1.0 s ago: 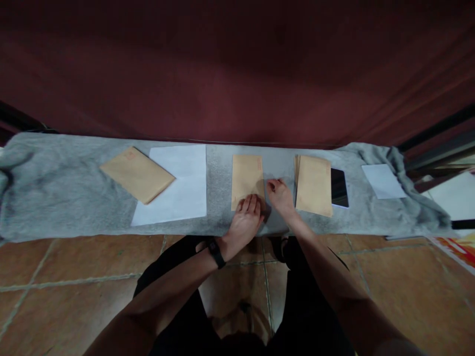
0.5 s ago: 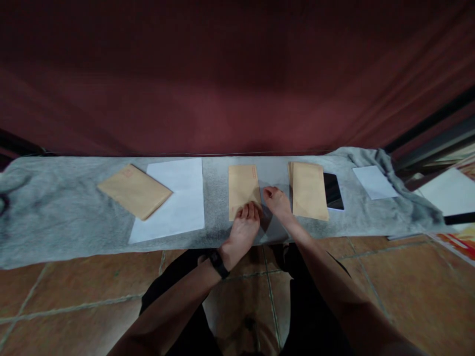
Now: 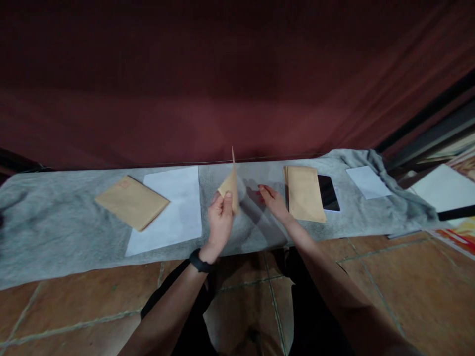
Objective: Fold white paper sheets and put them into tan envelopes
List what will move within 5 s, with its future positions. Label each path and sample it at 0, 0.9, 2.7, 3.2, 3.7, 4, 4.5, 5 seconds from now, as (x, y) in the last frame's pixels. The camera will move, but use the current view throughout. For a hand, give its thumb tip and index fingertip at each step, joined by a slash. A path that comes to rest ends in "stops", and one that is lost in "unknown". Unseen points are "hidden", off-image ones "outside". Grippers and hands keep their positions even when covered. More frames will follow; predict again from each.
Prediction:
tan envelope: (231, 185) (242, 190) (243, 189) (257, 172) (309, 187) (303, 191) stops
left hand: (232, 195)/(236, 199) (255, 219)/(254, 204) unknown
right hand: (260, 188)/(255, 188) (259, 203)/(257, 194) (246, 217)/(251, 199) (269, 195)/(268, 189) (294, 197)/(295, 201) (292, 203)/(291, 204) (294, 215)/(297, 212) (260, 214)/(256, 212)

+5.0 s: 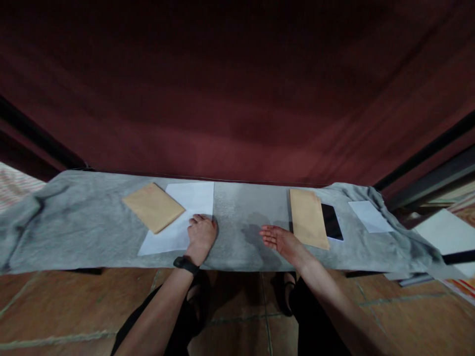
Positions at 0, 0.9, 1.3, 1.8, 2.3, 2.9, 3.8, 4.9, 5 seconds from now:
white paper sheet: (183, 216) (186, 210) (188, 213) (230, 220) (251, 218) stops
left hand: (212, 222)/(202, 218) (206, 213)/(200, 215) (215, 218)/(207, 220) (256, 226)/(254, 229) (243, 222)/(243, 213) (259, 233)/(255, 218) (242, 228)/(234, 215) (243, 231)/(240, 218) (247, 220)/(245, 208)
right hand: (268, 231)/(264, 228) (247, 229)/(246, 229) (245, 228)/(245, 230) (253, 217)/(252, 219) (268, 218)/(266, 219) (271, 217)/(271, 207) (259, 227)/(266, 213) (268, 232)/(269, 221) (265, 219)/(264, 210)

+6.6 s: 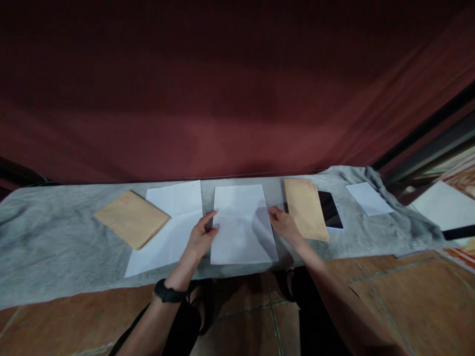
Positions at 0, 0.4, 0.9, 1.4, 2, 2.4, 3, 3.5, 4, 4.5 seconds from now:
white paper sheet: (242, 221) (240, 214) (242, 210) (244, 215) stops
left hand: (218, 230)/(217, 214) (211, 226)/(213, 210) (222, 223)/(221, 222) (220, 224)/(216, 211) (245, 226)/(246, 210) (239, 216)/(239, 202) (231, 215)/(223, 202) (246, 229)/(243, 212) (248, 232)/(248, 216) (244, 230)/(239, 214)
right hand: (271, 215)/(267, 212) (267, 226)/(261, 213) (268, 216)/(266, 221) (269, 217)/(270, 220) (244, 216)/(242, 206) (242, 213)/(242, 204) (255, 213)/(262, 200) (249, 221)/(250, 206) (248, 226)/(251, 211) (258, 223)/(266, 207)

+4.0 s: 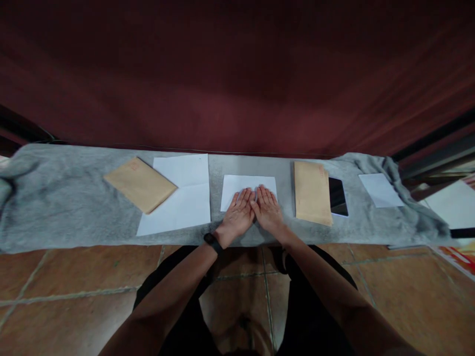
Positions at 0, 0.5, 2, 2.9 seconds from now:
left hand: (252, 209)/(254, 194) (249, 207)/(245, 190) (239, 192)/(234, 178) (236, 195)/(229, 181)
right hand: (253, 203)/(257, 189) (262, 201)/(272, 187) (263, 192)/(269, 180) (261, 199)/(270, 185)

